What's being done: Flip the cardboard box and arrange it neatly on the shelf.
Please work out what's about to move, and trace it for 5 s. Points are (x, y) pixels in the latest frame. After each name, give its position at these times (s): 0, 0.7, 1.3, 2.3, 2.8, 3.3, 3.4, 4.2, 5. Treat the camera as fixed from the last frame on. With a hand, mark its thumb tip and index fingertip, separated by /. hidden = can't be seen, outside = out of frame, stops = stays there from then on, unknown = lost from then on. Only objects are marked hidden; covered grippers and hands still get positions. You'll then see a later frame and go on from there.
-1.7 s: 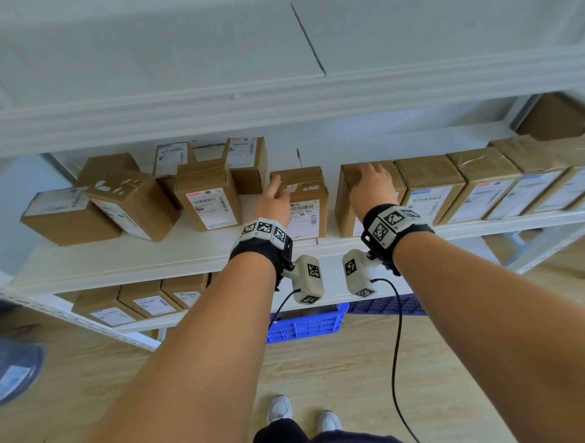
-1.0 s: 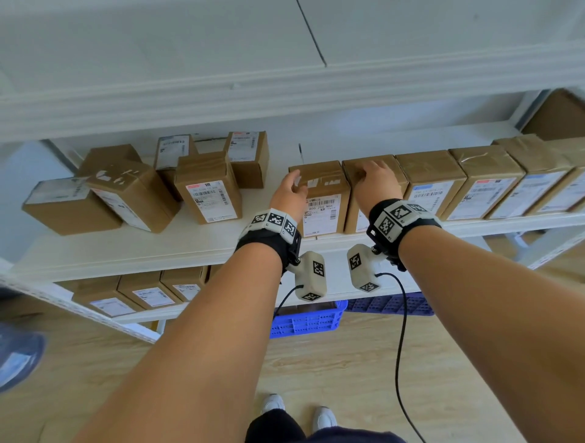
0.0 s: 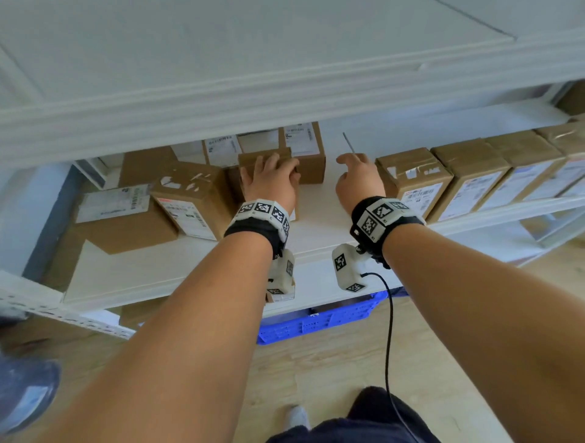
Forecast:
cardboard box with large torn white patches: (304, 152) (300, 151) (306, 162) (323, 205) (320, 194) (328, 199) (334, 199) (361, 199) (357, 195)
left hand: (294, 173)/(297, 163) (265, 158)/(266, 156) (267, 159)/(265, 152) (303, 212)/(297, 206) (302, 218)/(292, 206) (319, 179)/(306, 163) (328, 185)/(316, 165) (354, 180)/(339, 164) (221, 189)/(213, 156)
right hand: (352, 176)/(340, 158) (298, 167)/(289, 139) (314, 180)/(293, 150) (338, 211)/(343, 201) (349, 218)/(350, 199) (378, 193)/(362, 164) (388, 186)/(371, 158) (411, 182)/(398, 160) (275, 186)/(269, 153)

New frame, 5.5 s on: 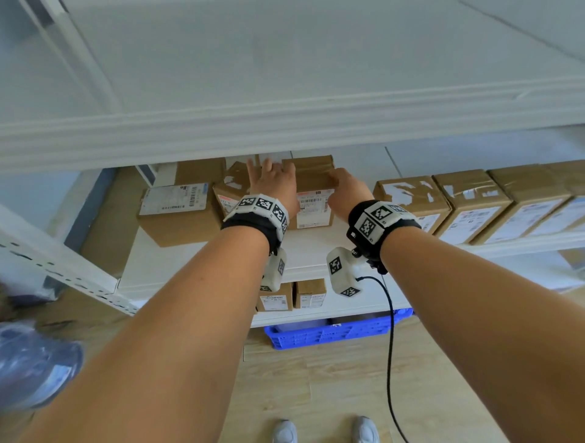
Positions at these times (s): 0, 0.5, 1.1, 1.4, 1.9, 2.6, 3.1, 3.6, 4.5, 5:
brown-taped cardboard box with red-marked label: (310, 191) (334, 212) (348, 223) (355, 222) (356, 222) (352, 217) stops
cardboard box with white flecks on top: (234, 189) (234, 189) (234, 189) (234, 189) (234, 189) (252, 202) (253, 208) (232, 211) (209, 204) (209, 204)
left hand: (289, 196)/(289, 172) (315, 213)/(313, 184) (353, 228)/(353, 190) (358, 224)/(360, 191) (339, 237)/(353, 187) (219, 209)/(212, 168) (219, 210)/(226, 184) (208, 222)/(206, 185) (191, 180)/(192, 168) (223, 172)/(223, 163)
right hand: (342, 194)/(332, 171) (362, 210)/(357, 193) (401, 208)/(388, 184) (405, 210)/(387, 188) (404, 209)/(392, 183) (278, 209)/(276, 184) (271, 222)/(276, 191) (251, 224)/(257, 189) (254, 190)/(258, 175) (255, 174)/(272, 150)

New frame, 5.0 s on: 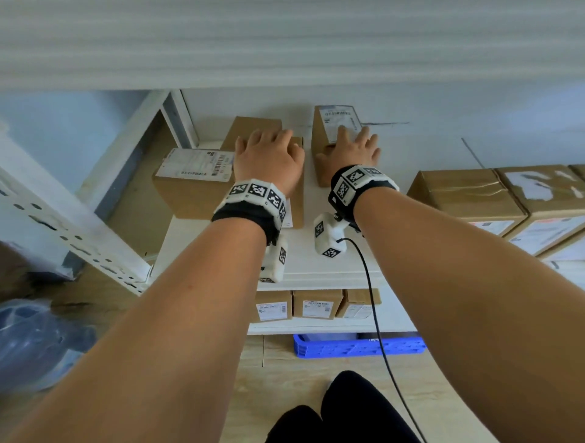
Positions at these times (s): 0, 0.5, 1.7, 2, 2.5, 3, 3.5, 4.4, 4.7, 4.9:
narrow cardboard box with blue-marked label: (336, 139) (339, 150) (349, 216) (366, 196) (358, 207) (364, 219) (392, 215) (384, 205) stops
left hand: (294, 144)/(290, 135) (294, 144)/(289, 133) (336, 217)/(326, 221) (337, 224)/(336, 202) (332, 235)/(324, 222) (363, 194)/(350, 170) (395, 192)/(377, 169) (265, 165)/(269, 140) (223, 196)/(221, 154) (223, 198)/(227, 151)
right hand: (322, 154)/(344, 127) (333, 164)/(342, 146) (381, 220)/(380, 219) (390, 225)/(396, 209) (400, 258)/(398, 227) (468, 208)/(453, 179) (471, 210)/(454, 187) (391, 173)/(375, 139) (309, 187)/(311, 156) (296, 190)/(300, 153)

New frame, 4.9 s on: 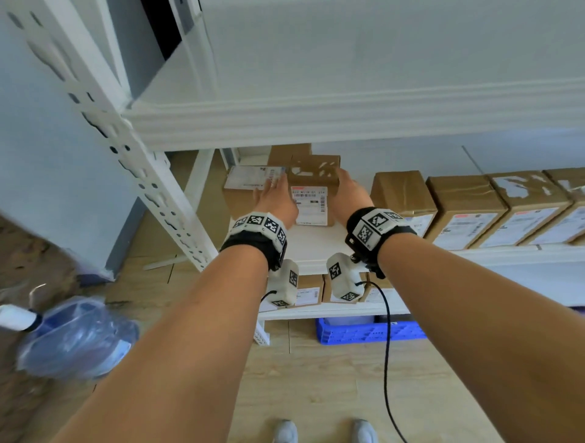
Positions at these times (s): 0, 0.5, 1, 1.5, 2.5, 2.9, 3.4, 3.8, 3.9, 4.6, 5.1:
cardboard box with white flecks on top: (313, 190) (314, 205) (329, 217) (352, 219) (356, 208) stops
narrow cardboard box with long white label: (249, 188) (249, 188) (249, 188) (249, 188) (256, 192) (258, 191) (266, 198) (257, 197) (252, 195) (238, 187) (237, 185)
left hand: (284, 203)/(283, 168) (295, 195)/(291, 180) (316, 198)/(310, 175) (343, 204)/(340, 188) (249, 201)/(249, 183) (237, 195)/(234, 177) (240, 188)/(228, 181) (234, 198)/(222, 185) (237, 199)/(233, 183) (242, 186)/(228, 177) (244, 186)/(228, 178)
right hand: (338, 196)/(339, 168) (339, 202)/(336, 185) (391, 205)/(388, 180) (404, 212)/(394, 192) (308, 183)/(309, 171) (287, 196)/(292, 191) (290, 190)/(297, 188) (275, 185)/(274, 181) (273, 185)/(269, 174) (283, 180)/(264, 158) (283, 190)/(263, 167)

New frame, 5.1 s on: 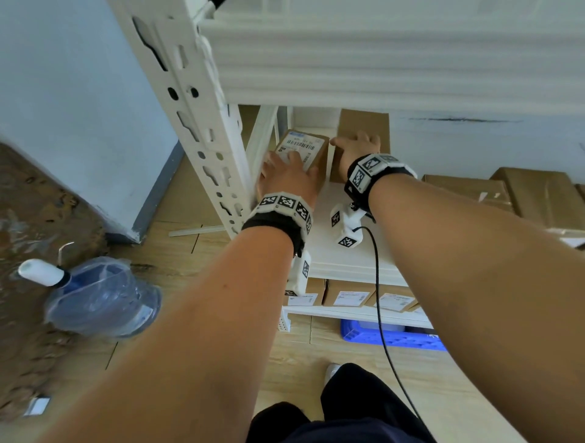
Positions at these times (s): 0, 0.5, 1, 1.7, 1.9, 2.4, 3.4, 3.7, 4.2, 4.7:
narrow cardboard box with long white label: (299, 163) (304, 170) (297, 178) (303, 181) (303, 181) (303, 181) (303, 181) (303, 181) (305, 176) (304, 175)
plain-sided cardboard box with label: (362, 140) (365, 176) (366, 213) (367, 222) (366, 224) (364, 211) (392, 229) (391, 228) (385, 226) (385, 226)
left hand: (311, 166)/(290, 153) (304, 187)/(293, 162) (305, 211)/(304, 188) (319, 243)/(327, 222) (316, 217)/(333, 192) (330, 209)/(338, 189) (379, 204)/(377, 181) (369, 202)/(348, 175) (314, 189)/(287, 164) (324, 209)/(269, 170)
right hand: (354, 176)/(330, 143) (350, 206)/(330, 178) (363, 258)/(331, 210) (392, 272)/(403, 249) (405, 253)/(410, 227) (415, 220)/(415, 175) (474, 218)/(450, 202) (465, 211)/(454, 186) (396, 186)/(387, 173) (396, 189)/(387, 176)

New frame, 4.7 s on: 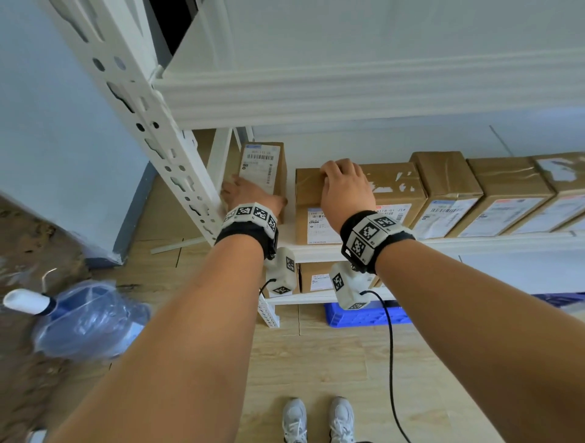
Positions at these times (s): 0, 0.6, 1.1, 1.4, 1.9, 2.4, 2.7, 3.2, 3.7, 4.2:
narrow cardboard box with long white label: (261, 176) (269, 192) (265, 204) (270, 211) (269, 212) (269, 205) (267, 204) stops
left hand: (280, 203)/(231, 175) (289, 236)/(234, 210) (252, 212)/(229, 188) (250, 215)/(247, 184) (271, 192)/(259, 180) (273, 186)/(259, 174) (270, 184)/(257, 173) (289, 166)/(275, 151) (391, 216)/(376, 165) (367, 211)/(375, 170)
right hand: (331, 178)/(324, 170) (315, 175)/(301, 150) (317, 187)/(286, 175) (322, 187)/(310, 165) (317, 187)/(310, 175) (316, 187)/(309, 174) (314, 185)/(307, 171) (348, 168)/(345, 151) (425, 181)/(427, 162) (440, 190)/(431, 169)

